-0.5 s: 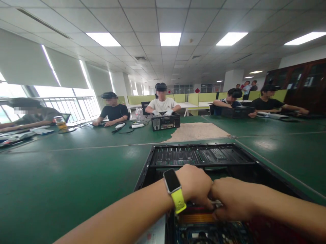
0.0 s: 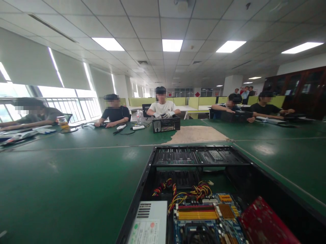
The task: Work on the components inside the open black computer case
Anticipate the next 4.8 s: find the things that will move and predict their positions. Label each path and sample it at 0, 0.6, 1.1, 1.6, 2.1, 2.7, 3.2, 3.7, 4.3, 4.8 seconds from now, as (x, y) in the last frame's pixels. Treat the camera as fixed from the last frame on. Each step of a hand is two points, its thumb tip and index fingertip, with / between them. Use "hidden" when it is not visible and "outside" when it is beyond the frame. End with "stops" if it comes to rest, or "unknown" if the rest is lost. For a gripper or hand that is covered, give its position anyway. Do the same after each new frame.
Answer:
open black computer case: (198, 177) (186, 164) (178, 139) (177, 137) (176, 138) (177, 137) (177, 137) (174, 137) stops

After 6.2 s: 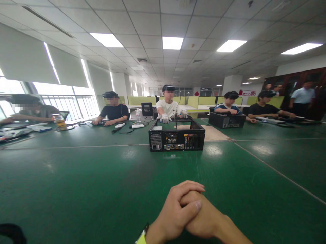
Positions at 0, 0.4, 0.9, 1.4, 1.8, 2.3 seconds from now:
left hand: (202, 206)/(206, 192) (199, 201)/(200, 183) (211, 224)/(191, 243) outside (206, 216)/(196, 179) (215, 238)/(210, 234)
right hand: (180, 219)/(172, 216) (184, 210)/(173, 200) (203, 236)/(204, 232) (199, 241)/(203, 235) (190, 203)/(186, 170) (189, 220)/(172, 202)

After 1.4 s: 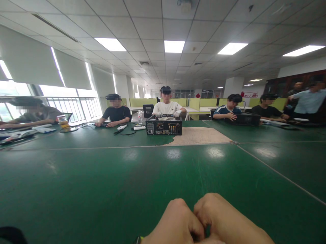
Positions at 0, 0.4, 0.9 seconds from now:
left hand: outside (210, 221)/(200, 182) outside/(215, 240)
right hand: outside/(207, 240) (193, 207)/(189, 172) (193, 224)/(175, 206)

